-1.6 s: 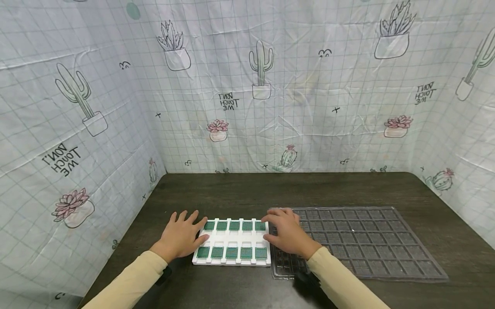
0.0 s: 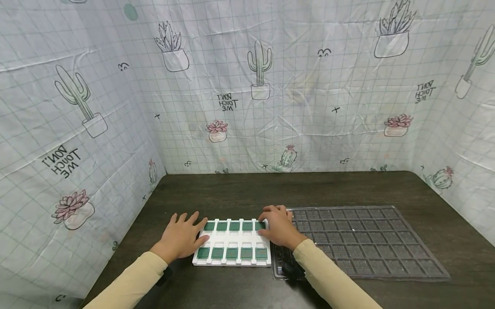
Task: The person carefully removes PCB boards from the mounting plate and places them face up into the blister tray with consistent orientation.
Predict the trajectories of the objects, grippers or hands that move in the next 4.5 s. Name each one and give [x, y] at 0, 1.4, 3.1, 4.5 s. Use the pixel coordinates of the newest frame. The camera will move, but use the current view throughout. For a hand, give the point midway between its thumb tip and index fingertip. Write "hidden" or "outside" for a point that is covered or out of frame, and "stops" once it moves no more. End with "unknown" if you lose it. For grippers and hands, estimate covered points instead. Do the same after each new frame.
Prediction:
green square PCB board: [261, 226] [260, 225] [263, 224] [280, 220]
right hand: [261, 228] [261, 227] [263, 226] [280, 221]

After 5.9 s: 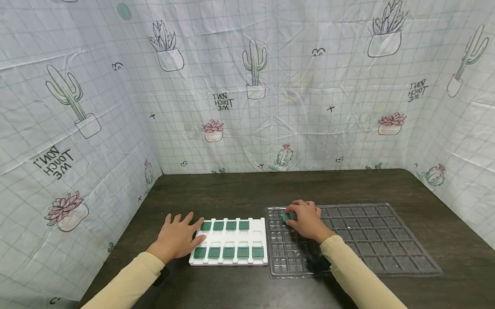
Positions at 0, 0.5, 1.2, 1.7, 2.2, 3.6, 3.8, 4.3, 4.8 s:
green square PCB board: [288, 217] [293, 215] [297, 213] [298, 211] hidden [297, 213] stops
right hand: [289, 218] [294, 216] [298, 214] [300, 212] unknown

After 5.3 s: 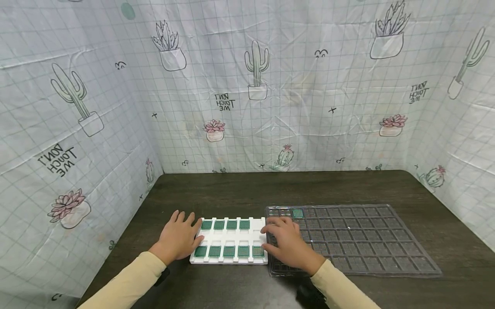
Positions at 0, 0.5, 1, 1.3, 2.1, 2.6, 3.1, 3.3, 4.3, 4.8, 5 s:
green square PCB board: [258, 251] [258, 251] [258, 251] [258, 251] [260, 249] [262, 246] [265, 243] [266, 242] [279, 233] [285, 229] [287, 227]
right hand: [265, 241] [261, 248] [259, 253] [259, 254] [261, 252] [264, 249] [266, 246] [267, 245] [279, 236] [287, 231] [288, 229]

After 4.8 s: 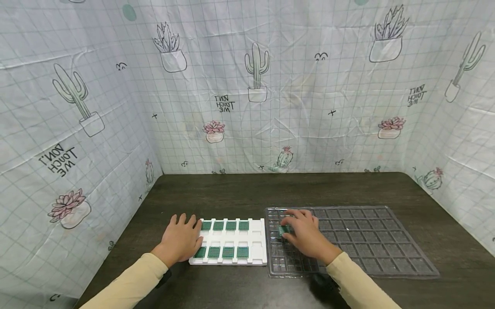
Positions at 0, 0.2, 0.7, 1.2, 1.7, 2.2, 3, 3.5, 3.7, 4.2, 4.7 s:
green square PCB board: [284, 230] [286, 228] [292, 224] [298, 219] [306, 214] stops
right hand: [286, 232] [287, 230] [293, 225] [300, 220] [307, 215] stops

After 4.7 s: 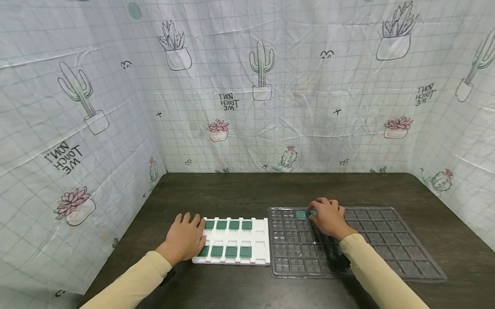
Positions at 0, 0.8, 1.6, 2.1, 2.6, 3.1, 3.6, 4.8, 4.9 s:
right hand: [312, 214] [294, 215] [283, 218] [275, 219] [269, 218] [260, 221] [255, 223] [248, 225] [248, 225]

